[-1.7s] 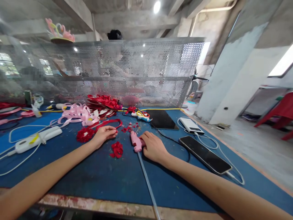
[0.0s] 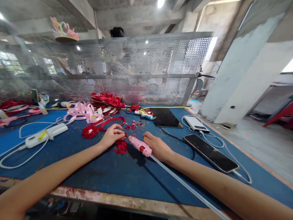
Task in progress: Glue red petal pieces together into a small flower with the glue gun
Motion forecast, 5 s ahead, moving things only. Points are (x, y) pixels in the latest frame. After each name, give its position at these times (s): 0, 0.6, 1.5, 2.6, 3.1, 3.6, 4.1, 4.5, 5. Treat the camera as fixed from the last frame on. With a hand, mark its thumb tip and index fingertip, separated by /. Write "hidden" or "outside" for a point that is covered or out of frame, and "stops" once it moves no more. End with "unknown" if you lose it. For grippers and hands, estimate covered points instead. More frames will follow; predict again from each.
pink hot glue gun: (141, 146) (141, 146) (141, 147) (141, 138) stops
small red petal piece: (126, 135) (126, 135) (126, 135) (135, 148) stops
left hand: (126, 134)/(121, 129) (126, 134)/(122, 129) (126, 133)/(121, 129) (135, 145)/(130, 135) (136, 147)/(131, 138) (136, 151)/(133, 141) (134, 149)/(133, 142) (133, 149)/(134, 145) (133, 148)/(134, 146)
right hand: (143, 145)/(143, 146) (143, 145)/(144, 146) (144, 146)/(144, 147) (139, 149)/(137, 145) (138, 149)/(136, 149) (139, 148)/(138, 150) (139, 149)/(138, 150) (138, 149)/(138, 146) (139, 149)/(138, 149)

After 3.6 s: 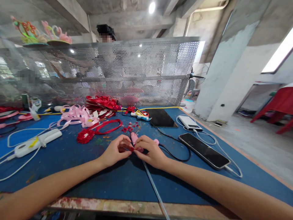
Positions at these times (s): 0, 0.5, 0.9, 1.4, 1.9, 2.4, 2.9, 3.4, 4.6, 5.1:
small red petal piece: (132, 149) (132, 150) (133, 150) (133, 150) (133, 151) (133, 151) (133, 151) (133, 152) (125, 129) hidden
left hand: (132, 153)/(130, 143) (131, 151)/(130, 144) (130, 151)/(130, 146) (129, 150)/(131, 148) (130, 151)/(131, 147) (130, 151)/(131, 147) (130, 151)/(131, 148) (130, 151)/(131, 148) (122, 130)/(123, 128) (121, 131)/(123, 130)

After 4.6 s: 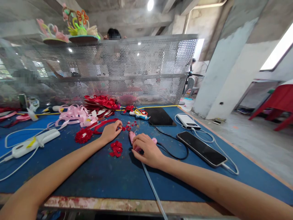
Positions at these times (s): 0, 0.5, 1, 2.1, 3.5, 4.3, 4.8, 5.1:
left hand: (120, 129)/(121, 127) (120, 130)/(122, 129) (120, 129)/(120, 127) (121, 139)/(120, 140) (119, 127)/(118, 127) (117, 127)/(119, 125) (119, 140)/(117, 140) (119, 137)/(116, 139)
right hand: (133, 150)/(135, 150) (134, 150)/(135, 150) (135, 147)/(136, 148) (141, 137)/(141, 138) stops

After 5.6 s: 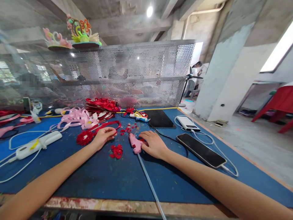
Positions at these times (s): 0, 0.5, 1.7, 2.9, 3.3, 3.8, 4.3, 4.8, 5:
left hand: (117, 131)/(115, 131) (119, 137)/(117, 132) (120, 133)/(117, 130) (113, 127)/(109, 124) (118, 131)/(112, 127) (119, 133)/(113, 128) stops
right hand: (142, 144)/(138, 139) (141, 147)/(139, 141) (142, 136)/(139, 138) (141, 140)/(140, 141) (144, 148)/(138, 142) (138, 148)/(137, 145) (136, 148)/(138, 148) stops

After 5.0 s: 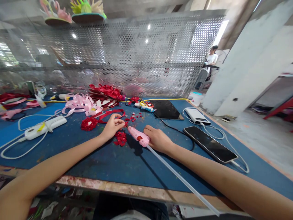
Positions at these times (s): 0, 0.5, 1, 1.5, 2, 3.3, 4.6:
pink hot glue gun: (139, 136) (139, 136) (144, 127) stops
small red petal piece: (126, 124) (126, 124) (129, 128) (135, 140) (135, 141) (136, 138) (136, 139)
left hand: (125, 124)/(121, 118) (125, 123)/(121, 118) (128, 126)/(123, 119) (135, 137)/(131, 128) (135, 138)/(131, 128) (134, 139)/(133, 131) (134, 139)/(133, 131)
right hand: (143, 137)/(145, 139) (143, 138)/(145, 139) (150, 132)/(147, 125) (139, 141)/(138, 142) (138, 142)/(137, 145) (140, 138)/(140, 139) (140, 140)/(140, 140)

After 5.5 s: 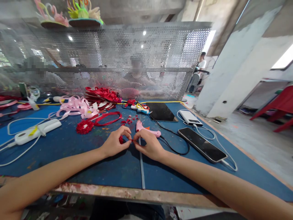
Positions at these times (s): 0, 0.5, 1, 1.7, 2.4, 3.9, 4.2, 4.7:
small red petal piece: (132, 141) (132, 141) (132, 141) (132, 141) (132, 141) (123, 122) hidden hidden
left hand: (130, 141)/(130, 133) (130, 141)/(129, 133) (131, 141)/(129, 133) (130, 141)/(130, 133) (130, 142)/(130, 134) (117, 123)/(121, 121) (117, 124)/(118, 123) (117, 138)/(118, 136)
right hand: (136, 141)/(135, 141) (137, 142)/(135, 142) (137, 141)/(135, 142) (137, 141)/(135, 142) (137, 142)/(135, 142) (140, 136)/(138, 135) (140, 135)/(139, 135) (141, 133)/(142, 133)

